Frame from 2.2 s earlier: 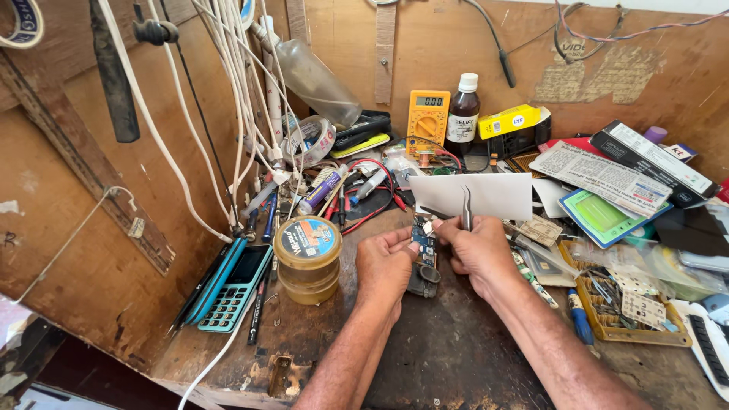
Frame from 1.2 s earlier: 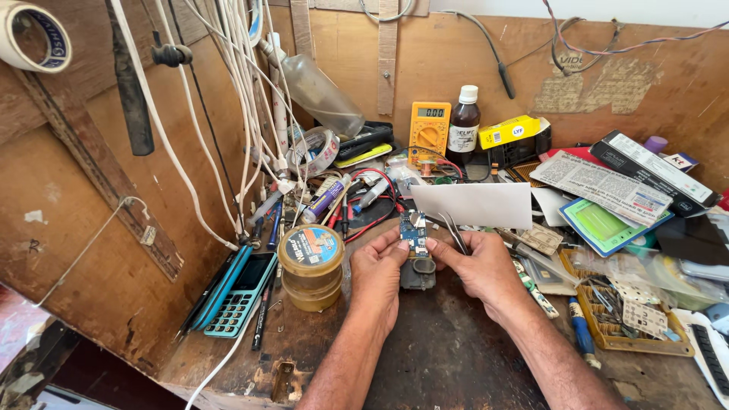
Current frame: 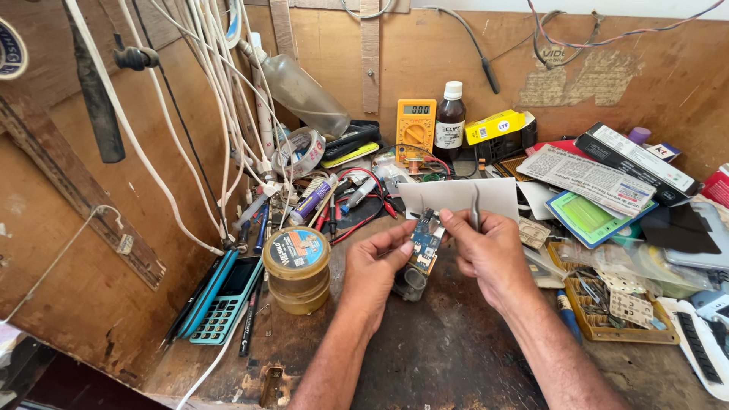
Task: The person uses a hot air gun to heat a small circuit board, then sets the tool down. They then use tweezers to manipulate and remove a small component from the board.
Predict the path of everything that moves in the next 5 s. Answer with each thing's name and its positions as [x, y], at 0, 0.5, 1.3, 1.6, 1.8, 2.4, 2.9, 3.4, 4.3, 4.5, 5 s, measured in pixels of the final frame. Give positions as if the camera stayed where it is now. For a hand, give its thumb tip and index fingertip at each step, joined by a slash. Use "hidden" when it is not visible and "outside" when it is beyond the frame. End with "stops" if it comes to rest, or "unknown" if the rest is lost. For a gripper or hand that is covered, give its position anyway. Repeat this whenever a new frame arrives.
small blue circuit board: [421, 253] [419, 222] [406, 206] [407, 201] [407, 200] [406, 204] [404, 204] [405, 202] [391, 195] stops
curved metal tweezers: [475, 212] [474, 217] [472, 226] [469, 227] [470, 225] [471, 223] [468, 223] [471, 226] [430, 222] stops
small silvery-white component: [439, 231] hidden hidden [425, 220] [427, 220] [426, 221] [424, 222] hidden hidden hidden hidden
left hand: [413, 245]/[415, 222] [440, 253]/[403, 199] [403, 203]/[412, 193] [394, 199]/[419, 192] [399, 197]/[424, 194] [414, 218]/[420, 210] [409, 220]/[415, 211] [412, 216]/[414, 196] [395, 198]/[398, 186] [396, 200]/[400, 187] [396, 200]/[408, 194]
right hand: [449, 215]/[446, 227] [465, 216]/[459, 222] [443, 224]/[432, 236] [438, 225]/[432, 236] [438, 224]/[435, 237] [437, 223]/[434, 239] [435, 225]/[432, 240] [442, 223]/[430, 234] [432, 227]/[434, 230] stops

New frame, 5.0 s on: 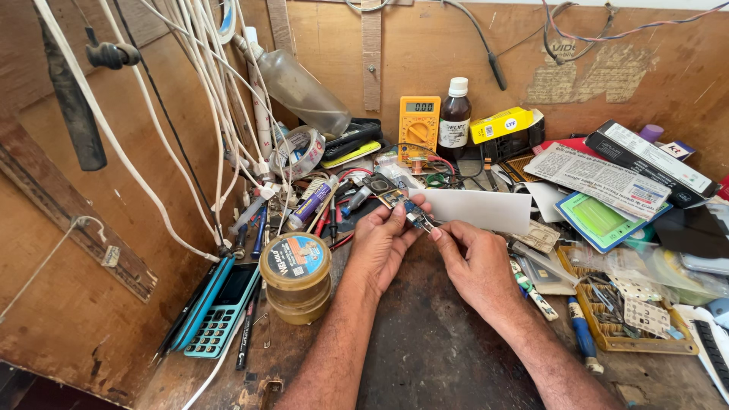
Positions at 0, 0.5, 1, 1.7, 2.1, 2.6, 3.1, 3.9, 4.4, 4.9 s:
small blue circuit board: [400, 202] [399, 201] [397, 199] [397, 198] [398, 199] [405, 197] [410, 199] [410, 203] [413, 207] [414, 210]
curved metal tweezers: [434, 229] [433, 230] [433, 231] [432, 233] [436, 228] [458, 226] [463, 209] [462, 226] stops
left hand: [400, 203]/[412, 197] [399, 205]/[409, 196] [400, 206]/[405, 193] [403, 207]/[404, 191] [402, 207]/[407, 192] [412, 211]/[418, 192] [420, 213]/[423, 193] [420, 213]/[425, 199] [426, 218]/[429, 210] [430, 222]/[431, 211]
right hand: [436, 234]/[438, 238] [435, 235]/[436, 240] [433, 237]/[436, 242] [431, 236]/[434, 236] [433, 232]/[438, 231] [430, 232]/[437, 216] [440, 213]/[443, 213] [435, 223]/[446, 220] stops

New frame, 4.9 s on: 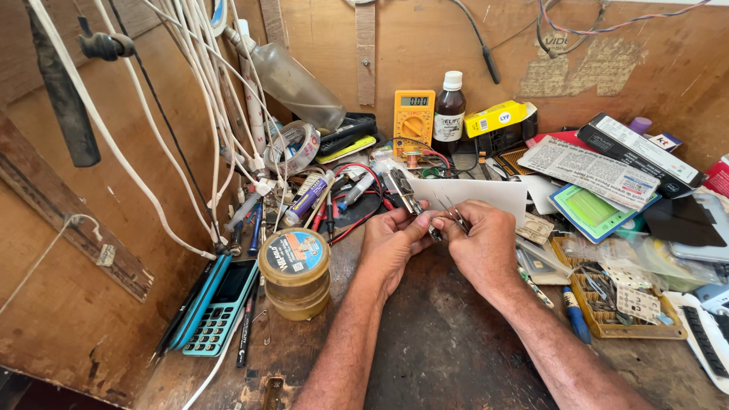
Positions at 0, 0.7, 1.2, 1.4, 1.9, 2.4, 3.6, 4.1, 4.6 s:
small blue circuit board: [411, 204] [414, 204] [417, 207] [416, 206] [412, 204] [396, 204] [421, 206] stops
curved metal tweezers: [457, 219] [458, 222] [458, 224] [457, 223] [454, 221] [517, 156] [494, 209] [498, 212] [479, 220]
small silvery-white component: hidden [434, 227] [435, 232] [435, 231] [432, 229] [474, 176] hidden hidden hidden
left hand: [428, 216]/[428, 205] [423, 212]/[430, 208] [428, 217]/[431, 210] [426, 216]/[430, 209] [423, 216]/[426, 210] [403, 212]/[412, 205] [421, 207]/[438, 199] [419, 206]/[434, 199] [424, 211]/[433, 197]
right hand: [438, 218]/[441, 217] [441, 222]/[442, 212] [442, 227]/[445, 220] [445, 225]/[450, 223] [445, 228]/[450, 227] [493, 174]/[497, 173] [471, 210]/[478, 207] [472, 205]/[482, 205] [446, 230]/[449, 234]

